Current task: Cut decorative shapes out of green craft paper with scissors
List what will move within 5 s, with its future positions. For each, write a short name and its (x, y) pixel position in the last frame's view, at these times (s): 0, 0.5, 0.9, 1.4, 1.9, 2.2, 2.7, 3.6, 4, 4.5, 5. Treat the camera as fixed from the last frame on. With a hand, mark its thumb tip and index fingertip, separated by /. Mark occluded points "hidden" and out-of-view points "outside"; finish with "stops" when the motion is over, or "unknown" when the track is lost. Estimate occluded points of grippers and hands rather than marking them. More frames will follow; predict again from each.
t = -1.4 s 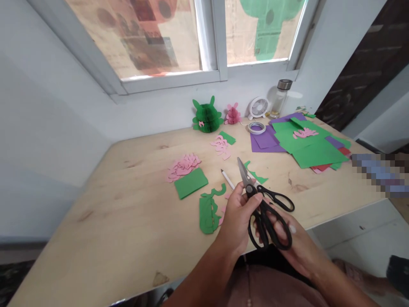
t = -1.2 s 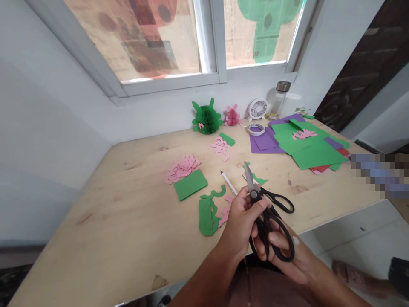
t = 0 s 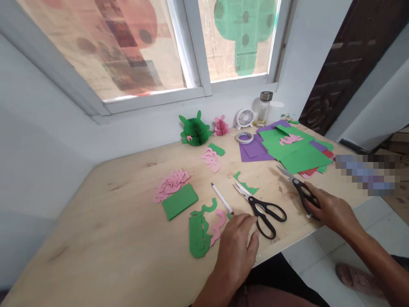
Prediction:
left hand: (253, 234)/(261, 222) (255, 245)/(265, 234) (255, 246)/(264, 234) (291, 269)/(287, 225) (281, 253)/(281, 222) (263, 204)/(252, 186) (269, 205)/(261, 191) (277, 203)/(270, 189) (279, 201)/(272, 188) (280, 201)/(272, 186) (279, 200)/(272, 190)
right hand: (306, 200)/(303, 184) (308, 193)/(305, 181) (304, 192)/(301, 182) (256, 232)/(242, 217) (252, 220)/(241, 204) (255, 213)/(246, 202) (259, 215)/(252, 208) (258, 208)/(251, 199) (262, 207)/(255, 196) stops

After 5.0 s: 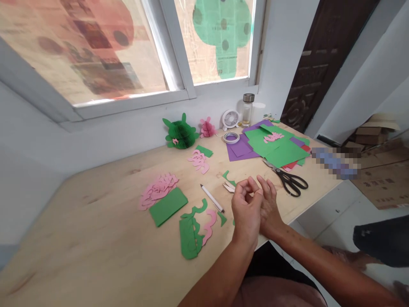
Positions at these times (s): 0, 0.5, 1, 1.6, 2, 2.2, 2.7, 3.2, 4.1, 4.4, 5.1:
left hand: (263, 191)/(256, 183) (261, 194)/(254, 192) (261, 206)/(253, 191) (246, 214)/(243, 216) (253, 228)/(248, 223) (248, 220)/(244, 226) (253, 224)/(246, 223) (254, 228)/(246, 212) (252, 235)/(246, 218) (200, 229)/(199, 221) (184, 223)/(183, 228)
right hand: (248, 201)/(241, 190) (248, 207)/(239, 196) (266, 207)/(260, 194) (236, 236)/(222, 219) (240, 243)/(227, 224) (239, 246)/(225, 226) (244, 247)/(229, 229) (246, 244)/(232, 229) (247, 250)/(231, 235) (253, 244)/(240, 226) (239, 253)/(226, 237)

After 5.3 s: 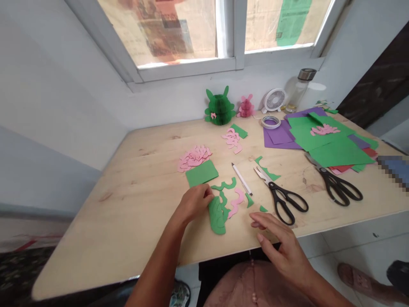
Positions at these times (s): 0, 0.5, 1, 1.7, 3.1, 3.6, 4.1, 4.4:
green paper piece with drawn outlines: (217, 215) (227, 224) (252, 202) (243, 191) (244, 200) (245, 204) (237, 199) (238, 198)
left hand: (210, 198)/(208, 203) (222, 212)/(215, 220) (245, 206)/(241, 192) (246, 197)/(243, 197) (250, 204)/(251, 206) (250, 205)/(252, 200) (242, 201)/(242, 197) (243, 201)/(242, 197)
right hand: (259, 233)/(249, 213) (241, 232)/(234, 212) (255, 193)/(254, 199) (251, 198)/(253, 202) (251, 205)/(246, 204) (256, 204)/(246, 199) (278, 207)/(274, 193) (282, 209)/(280, 194)

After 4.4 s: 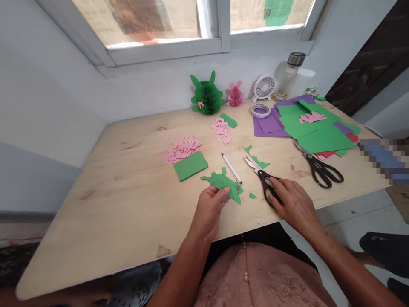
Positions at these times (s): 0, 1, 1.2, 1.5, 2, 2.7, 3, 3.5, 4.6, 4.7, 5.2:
black-handled scissors with shiny notched blades: (266, 180) (274, 220) (273, 221) (272, 218) (272, 217) (276, 215) (277, 215) (278, 212) (279, 207) stops
green paper piece with drawn outlines: (226, 185) (221, 182) (219, 182) (218, 179) (223, 183) (231, 178) (232, 178) (234, 176) (236, 172) stops
left hand: (233, 188)/(232, 185) (229, 184)/(231, 183) (226, 183)/(227, 184) (224, 183)/(226, 183) (233, 185)/(234, 188) (236, 182)/(238, 187) (239, 183)/(237, 185) (237, 183)/(233, 185) (239, 178)/(231, 180) stops
right hand: (272, 194)/(270, 180) (279, 230)/(268, 213) (278, 225)/(268, 216) (277, 224)/(267, 216) (275, 223)/(266, 214) (288, 223)/(271, 213) (287, 222)/(272, 212) (288, 221)/(274, 209) (284, 216)/(276, 204) stops

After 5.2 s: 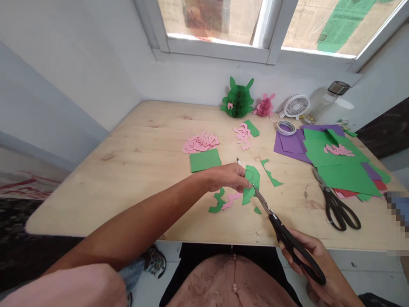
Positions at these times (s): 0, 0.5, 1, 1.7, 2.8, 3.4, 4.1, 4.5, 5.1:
black-handled scissors with shiny notched blades: (284, 234) (284, 234) (283, 233) (280, 235) (279, 250) (275, 181) (278, 177) (276, 178) (290, 242)
green paper piece with drawn outlines: (251, 182) (252, 183) (252, 182) (250, 185) (242, 183) (248, 201) (253, 193) (248, 189) (246, 173)
left hand: (253, 190)/(246, 190) (254, 190)/(244, 189) (256, 187)/(246, 189) (252, 187)/(240, 192) (244, 183)/(241, 184) (249, 205)/(247, 201) (244, 189)/(246, 184) (254, 196)/(251, 196) (250, 179)/(242, 184)
right hand: (290, 245)/(279, 230) (291, 245)/(278, 230) (289, 247)/(277, 228) (288, 254)/(274, 227) (292, 270)/(276, 241) (272, 197)/(274, 179) (268, 190)/(276, 174) (266, 190)/(274, 176) (307, 276)/(283, 236)

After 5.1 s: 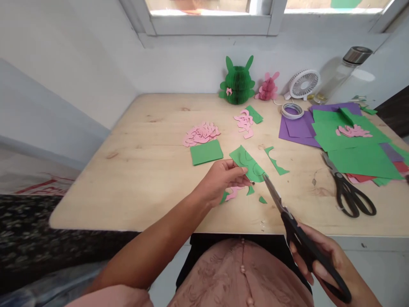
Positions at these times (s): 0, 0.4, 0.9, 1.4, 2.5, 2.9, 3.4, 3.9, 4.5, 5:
black-handled scissors with shiny notched blades: (296, 232) (289, 233) (288, 229) (290, 228) (291, 227) (290, 225) (297, 230) (293, 227) (287, 228) (294, 199)
green paper piece with drawn outlines: (247, 164) (253, 165) (256, 165) (259, 167) (260, 166) (259, 166) (253, 162) (247, 164) (243, 164) (242, 167)
left hand: (252, 170)/(244, 175) (256, 171)/(251, 173) (259, 173)/(254, 173) (260, 173)/(256, 174) (262, 173)/(257, 173) (262, 173)/(257, 173) (256, 169)/(250, 171) (250, 170)/(246, 177) (244, 169)/(241, 176) (244, 174)/(242, 181)
right hand: (315, 267)/(289, 225) (302, 264)/(284, 225) (303, 260)/(285, 224) (302, 256)/(285, 221) (296, 246)/(285, 219) (291, 243)/(286, 218) (299, 251)/(291, 223) (300, 254)/(286, 220) (298, 255)/(280, 220) (299, 209)/(286, 202)

